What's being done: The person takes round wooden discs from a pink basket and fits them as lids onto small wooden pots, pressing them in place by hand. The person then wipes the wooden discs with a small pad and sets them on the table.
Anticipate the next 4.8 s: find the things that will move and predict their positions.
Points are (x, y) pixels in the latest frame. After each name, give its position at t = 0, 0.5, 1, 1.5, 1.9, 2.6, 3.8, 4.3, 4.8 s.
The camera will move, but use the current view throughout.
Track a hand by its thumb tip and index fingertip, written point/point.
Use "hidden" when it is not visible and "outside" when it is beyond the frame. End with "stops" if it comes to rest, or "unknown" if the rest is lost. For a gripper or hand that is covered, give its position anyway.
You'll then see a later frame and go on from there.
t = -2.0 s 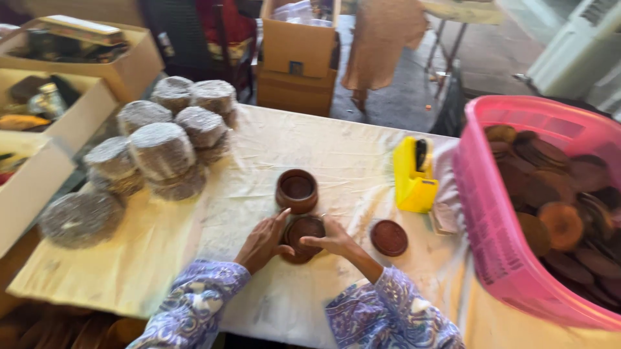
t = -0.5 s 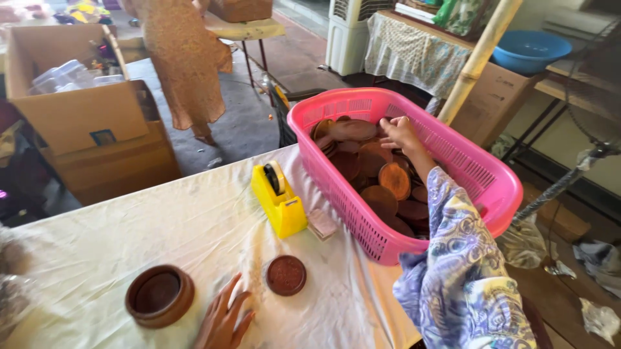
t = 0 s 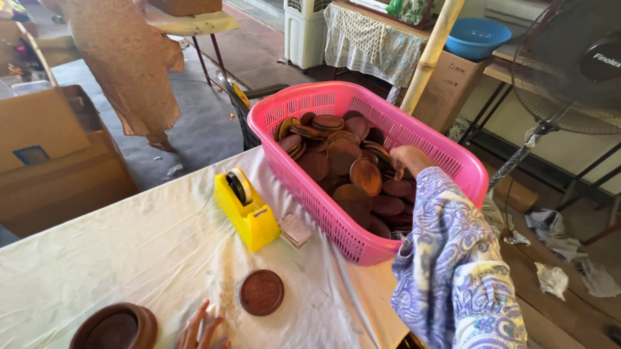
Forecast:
small round wooden pot: (115, 332) (115, 332) (115, 332) (115, 332) (115, 332) (115, 332) (133, 330) (131, 327) (137, 302)
dark wooden disc: hidden hidden hidden hidden (375, 150) outside outside outside outside
right hand: (391, 172)/(392, 163) (393, 194)/(391, 173) (397, 189)/(400, 167) (402, 179)/(399, 168) (383, 157)/(379, 141) (137, 334)/(100, 294) (131, 339)/(120, 294) (140, 304)/(153, 293) (157, 318)/(150, 282)

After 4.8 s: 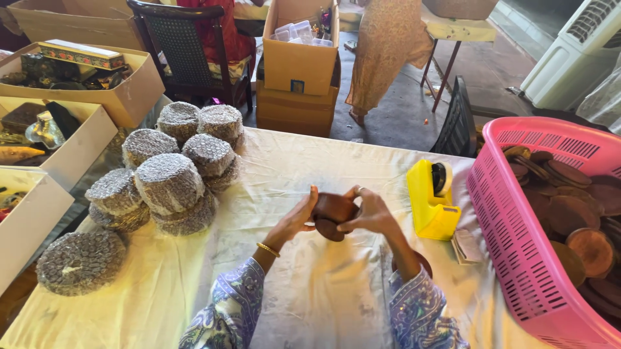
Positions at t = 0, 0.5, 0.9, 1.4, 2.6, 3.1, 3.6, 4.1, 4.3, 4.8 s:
small round wooden pot: (334, 208) (332, 209) (315, 186) (299, 177) (336, 223) (333, 211) (340, 201) (340, 199) (337, 203) (348, 209)
dark wooden disc: (329, 230) (361, 244) stops
left hand: (313, 190)/(323, 199) (325, 203)/(324, 188) (298, 179)/(306, 179) (272, 179)/(297, 174) (329, 211)/(329, 197) (313, 195)/(316, 193) (308, 190)/(313, 186) (305, 187)/(322, 187) (315, 190)/(332, 190) (312, 189)/(306, 183)
right hand: (339, 228)/(345, 202) (339, 234)/(337, 206) (328, 210)/(346, 181) (337, 265)/(330, 229) (342, 246)/(326, 207) (335, 234)/(338, 185) (337, 225)/(345, 183) (333, 216)/(349, 172) (334, 228)/(344, 178) (341, 222)/(351, 195)

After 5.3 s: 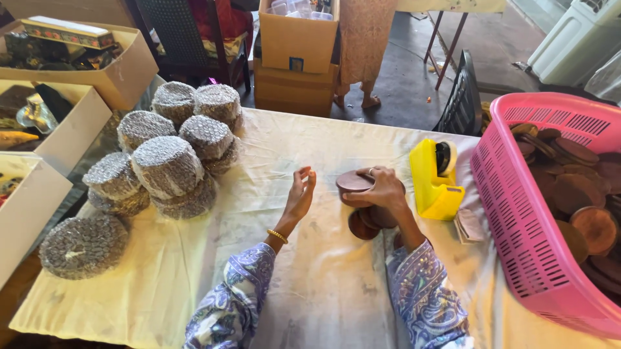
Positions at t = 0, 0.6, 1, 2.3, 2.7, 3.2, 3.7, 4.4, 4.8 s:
small round wooden pot: (356, 188) (353, 187) (334, 187) (335, 200) (348, 198) (363, 185) (379, 202) (387, 243) (394, 245)
left hand: (312, 174)/(307, 168) (326, 183)/(324, 176) (312, 167)/(341, 174) (347, 221)/(332, 176) (357, 221)/(349, 178) (307, 179)/(291, 136) (328, 180)/(322, 160) (322, 190)/(318, 183) (324, 192)/(319, 184)
right hand: (345, 196)/(357, 175) (356, 178)/(357, 176) (351, 167)/(362, 164) (361, 195)/(369, 168) (340, 226)/(346, 159) (364, 198)/(365, 159) (408, 184)/(371, 173) (387, 249)/(368, 216) (396, 245)/(374, 222)

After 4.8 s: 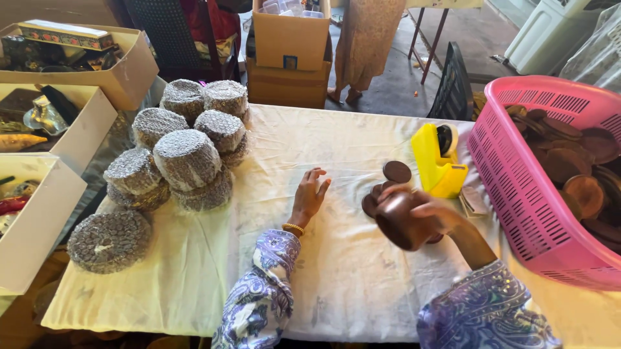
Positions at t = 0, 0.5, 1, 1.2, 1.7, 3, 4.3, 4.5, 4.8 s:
small round wooden pot: (406, 219) (394, 190) (367, 189) (361, 192) (358, 207) (362, 189) (375, 199) (358, 184) (353, 180)
left hand: (329, 179)/(324, 172) (373, 221)/(363, 172) (368, 213)/(347, 170) (365, 214)/(345, 169) (336, 192)/(347, 175) (362, 217)/(335, 170) (365, 197)/(324, 152) (362, 194)/(322, 150) (357, 197)/(319, 154)
right hand: (408, 219)/(385, 201) (416, 174)/(388, 159) (378, 172)/(378, 166) (363, 199)/(360, 184) (351, 224)/(339, 198) (339, 207)/(350, 197) (430, 180)/(422, 155) (443, 176)/(437, 152) (439, 174)/(426, 154)

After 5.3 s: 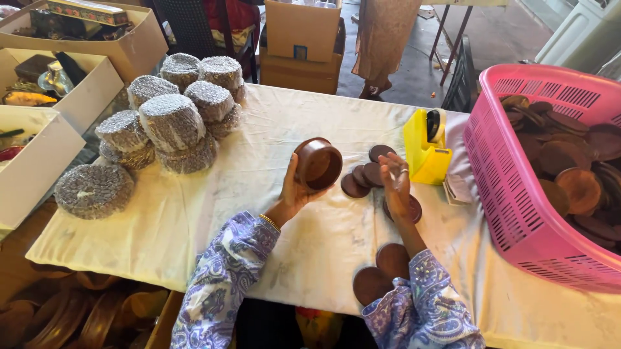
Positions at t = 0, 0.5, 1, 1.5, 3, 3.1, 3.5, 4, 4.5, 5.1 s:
small round wooden pot: (317, 165) (311, 143) stops
dark wooden disc: (394, 261) (394, 261) (393, 256) (380, 179) (380, 180) (380, 180) (381, 178) (548, 137) hidden hidden
dark wooden disc: (373, 286) (373, 286) (365, 292) (333, 277) (369, 209) (372, 210) (375, 211) (373, 218) (377, 215) (371, 219)
left hand: (298, 157)/(317, 157) (325, 190)/(320, 187) (367, 327)/(387, 293) (353, 290)/(352, 267) (351, 202)/(361, 194) (353, 206)/(363, 203) (352, 212)/(367, 208) (367, 236)/(372, 211) (371, 233)/(375, 206) unknown
right hand: (384, 168)/(388, 155) (362, 184)/(366, 170) (394, 284)/(378, 233) (382, 207)/(384, 196) outside (617, 175)/outside (379, 195)/(392, 170) (558, 154)/(573, 138) outside (618, 186)/outside

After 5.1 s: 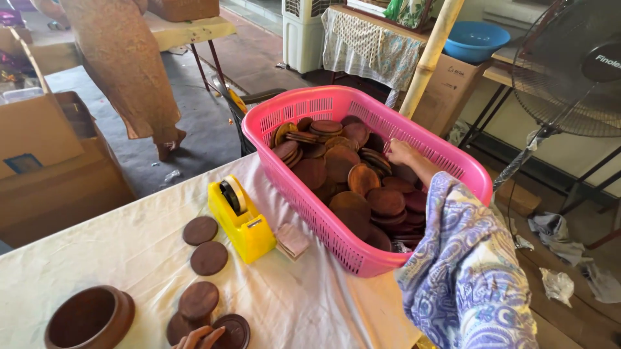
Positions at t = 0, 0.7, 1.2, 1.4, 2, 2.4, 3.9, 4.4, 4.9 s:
dark wooden disc: (231, 339) (231, 339) outside (225, 348) (223, 344) (223, 341) (155, 331) (163, 346) outside
dark wooden disc: hidden (384, 129) (276, 316) (236, 306) (231, 295) stops
small folded pale pad: (292, 240) (292, 240) (292, 240) (292, 240) (295, 240) (271, 231) outside outside (181, 308)
right hand: (387, 158)/(395, 149) (394, 128)/(393, 120) (300, 307)/(278, 302) (259, 317)/(251, 311) (286, 263)/(287, 233) (268, 229)/(267, 220) outside/(113, 338) (149, 342)/(142, 339) (182, 297)/(184, 308)

